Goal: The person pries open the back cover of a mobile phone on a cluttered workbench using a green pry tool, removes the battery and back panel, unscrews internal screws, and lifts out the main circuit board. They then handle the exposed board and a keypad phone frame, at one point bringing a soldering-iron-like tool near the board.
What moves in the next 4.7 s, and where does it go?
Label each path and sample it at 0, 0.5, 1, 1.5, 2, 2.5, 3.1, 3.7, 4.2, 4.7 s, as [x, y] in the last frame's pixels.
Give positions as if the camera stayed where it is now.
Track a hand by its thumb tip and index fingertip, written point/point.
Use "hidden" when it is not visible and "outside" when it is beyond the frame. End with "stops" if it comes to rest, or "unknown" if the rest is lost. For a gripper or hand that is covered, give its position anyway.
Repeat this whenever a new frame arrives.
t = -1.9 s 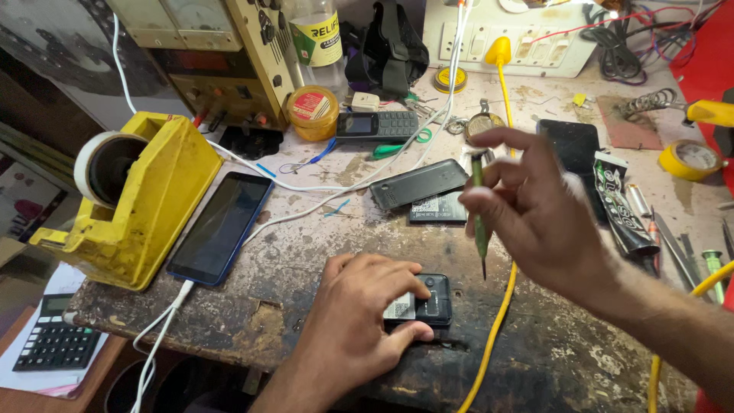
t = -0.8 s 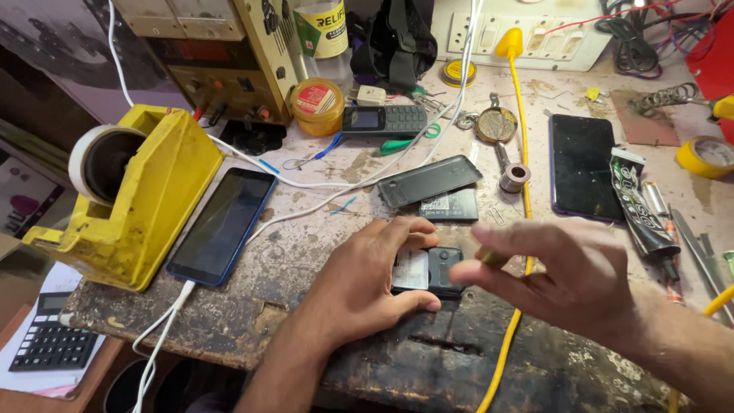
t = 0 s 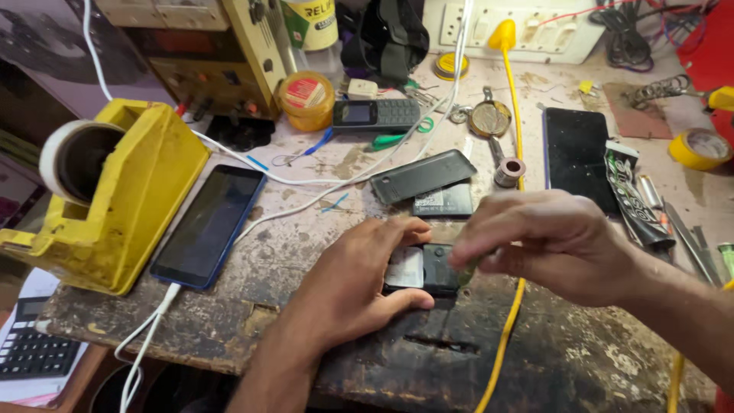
black keypad phone with open back: [408, 268] [409, 267] [407, 267] [407, 266] [411, 257] [420, 297] [413, 292] [459, 294] stops
green precision screwdriver: [469, 264] [467, 251] [471, 257] [491, 219] [518, 187] [499, 196] [486, 210] [463, 226] [453, 239] [450, 234]
left hand: [431, 307]/[421, 227] [423, 305]/[411, 217] [394, 296]/[397, 207] [401, 304]/[400, 230] [394, 236]/[400, 234] [415, 330]/[409, 300] [420, 338]/[382, 246] [456, 343]/[414, 218] [463, 340]/[406, 208] [454, 335]/[414, 216]
right hand: [480, 272]/[460, 260] [498, 261]/[473, 243] [474, 273]/[457, 245] [507, 203]/[491, 168] [527, 148]/[525, 122] [513, 165]/[509, 133] [492, 191]/[486, 153] [465, 217]/[465, 180] [445, 250]/[432, 226] [459, 251]/[432, 204]

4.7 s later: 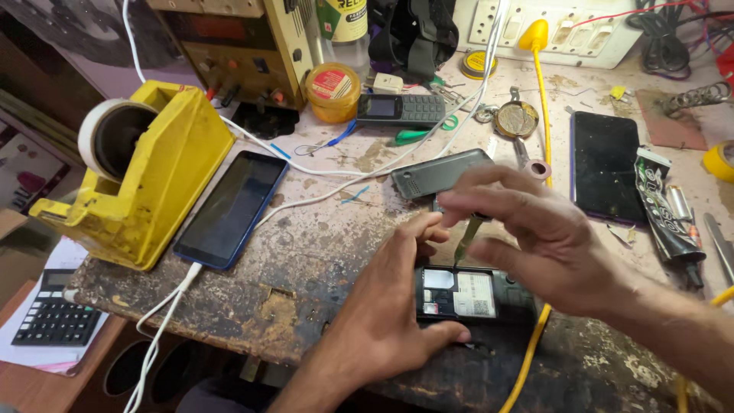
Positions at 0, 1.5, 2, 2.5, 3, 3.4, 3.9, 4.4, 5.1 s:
green precision screwdriver: [469, 233] [473, 231] [507, 206] [494, 219] [486, 222] [490, 232] [475, 332] [474, 317] [505, 227]
left hand: [465, 335]/[433, 213] [453, 279]/[447, 264] [443, 258]/[433, 264] [445, 257]/[446, 245] [438, 265]/[444, 257] [437, 269]/[452, 260] [440, 266]/[452, 259] [446, 266]/[455, 258] [446, 264]/[450, 252]
right hand: [477, 250]/[452, 202] [487, 233]/[464, 179] [507, 212]/[533, 128] [493, 226]/[505, 151] [486, 230]/[495, 164] [482, 246]/[490, 187] [495, 372]/[475, 368] [527, 381]/[468, 347] [505, 246]/[528, 183]

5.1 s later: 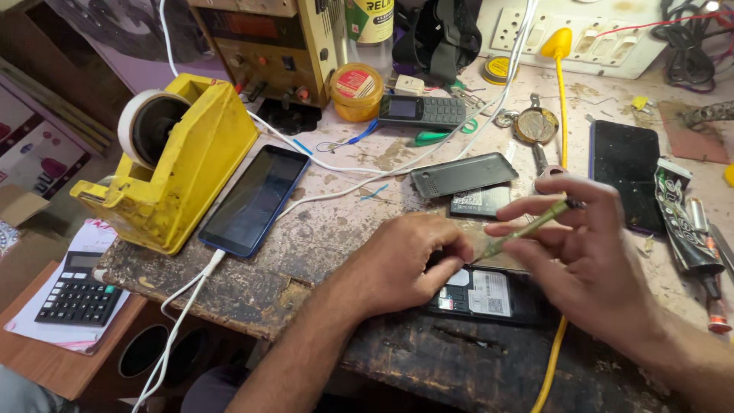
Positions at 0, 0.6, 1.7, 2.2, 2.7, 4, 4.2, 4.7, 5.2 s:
black keypad phone with open back: [484, 294] [485, 293] [481, 302] [485, 311] [483, 311] [468, 293] [458, 274] [460, 273] [464, 283]
green precision screwdriver: [518, 232] [516, 221] [467, 217] [474, 218] [492, 198] [488, 221] [476, 242] [476, 260] [472, 273]
left hand: [458, 265]/[463, 254] [457, 268]/[466, 259] [457, 273]/[454, 262] [464, 282]/[463, 268] [462, 284]/[455, 281] [435, 316]/[449, 260] [435, 310]/[448, 269] [437, 313]/[452, 285] [441, 309]/[442, 242]
right hand: [518, 250]/[544, 189] [515, 227]/[553, 154] [461, 219]/[458, 159] [471, 220]/[461, 167] [491, 199]/[500, 146] [478, 247]/[503, 161] [468, 280]/[484, 203] [466, 284]/[483, 222] [483, 271]/[465, 248]

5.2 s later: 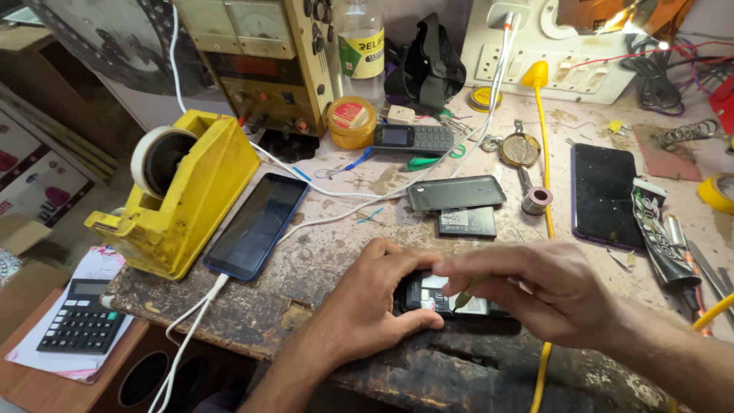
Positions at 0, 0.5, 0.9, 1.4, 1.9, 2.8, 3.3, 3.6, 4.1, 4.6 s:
green precision screwdriver: [467, 291] [466, 288] [455, 294] [476, 267] [472, 275] [467, 281] [466, 281] [499, 228] [491, 224] [495, 216]
left hand: [439, 328]/[437, 261] [438, 329]/[440, 269] [439, 328]/[441, 300] [439, 330]/[441, 306] [438, 329]/[448, 304] [442, 318]/[446, 304] [443, 321]/[435, 312] [446, 307]/[440, 304] [438, 310]/[430, 295] [440, 253]/[436, 247]
right hand: [478, 289]/[459, 267] [481, 290]/[467, 283] [467, 314]/[461, 302] [472, 281]/[471, 225] [473, 290]/[468, 240] [483, 296]/[471, 258] [480, 285]/[467, 255] [511, 222]/[520, 179] [504, 216]/[505, 177] [506, 201]/[509, 166]

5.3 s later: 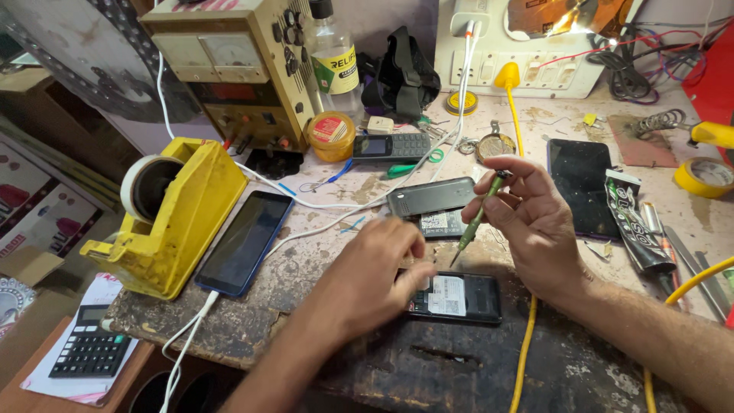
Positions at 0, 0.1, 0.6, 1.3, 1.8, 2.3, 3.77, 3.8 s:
black keypad phone with open back: [445, 296] [446, 297] [418, 301] [416, 301] [417, 303] [416, 298] [418, 278] [418, 272]
green precision screwdriver: [478, 219] [476, 218] [496, 215] [495, 219] [496, 222] [493, 222] [478, 235] [481, 232]
left hand: [424, 278]/[408, 263] [438, 334]/[415, 272] [397, 336]/[401, 275] [398, 336]/[400, 276] [401, 338]/[401, 279] [403, 332]/[403, 275] [428, 292]/[422, 263] [427, 286]/[420, 262]
right hand: [487, 203]/[487, 166] [489, 201]/[490, 165] [506, 198]/[517, 153] [500, 206]/[511, 160] [497, 201]/[504, 170] [500, 193]/[506, 170] [465, 254]/[456, 250] [465, 253]/[455, 249]

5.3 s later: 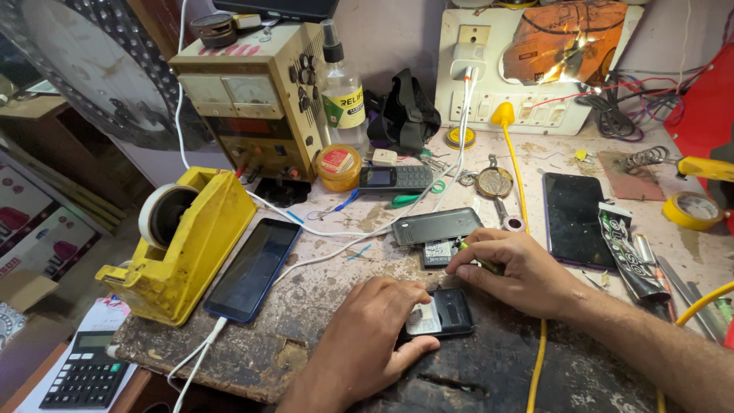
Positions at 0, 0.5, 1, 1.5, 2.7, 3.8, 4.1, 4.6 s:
black keypad phone with open back: [427, 314] [425, 316] [423, 315] [414, 313] [412, 310] [413, 305] [413, 304] [413, 311]
green precision screwdriver: [479, 259] [481, 264] [481, 256] [476, 259] [493, 262] hidden hidden [474, 332]
left hand: [434, 346]/[424, 297] [430, 346]/[422, 302] [430, 348]/[411, 282] [427, 347]/[400, 270] [421, 339]/[399, 261] [422, 334]/[415, 276] [422, 334]/[413, 276] [422, 344]/[415, 284]
right hand: [460, 274]/[454, 272] [459, 279]/[451, 276] [471, 271]/[457, 272] [469, 270]/[479, 199] [473, 273]/[500, 231] [497, 316]/[470, 302] [491, 308]/[466, 292] [478, 340]/[469, 323]

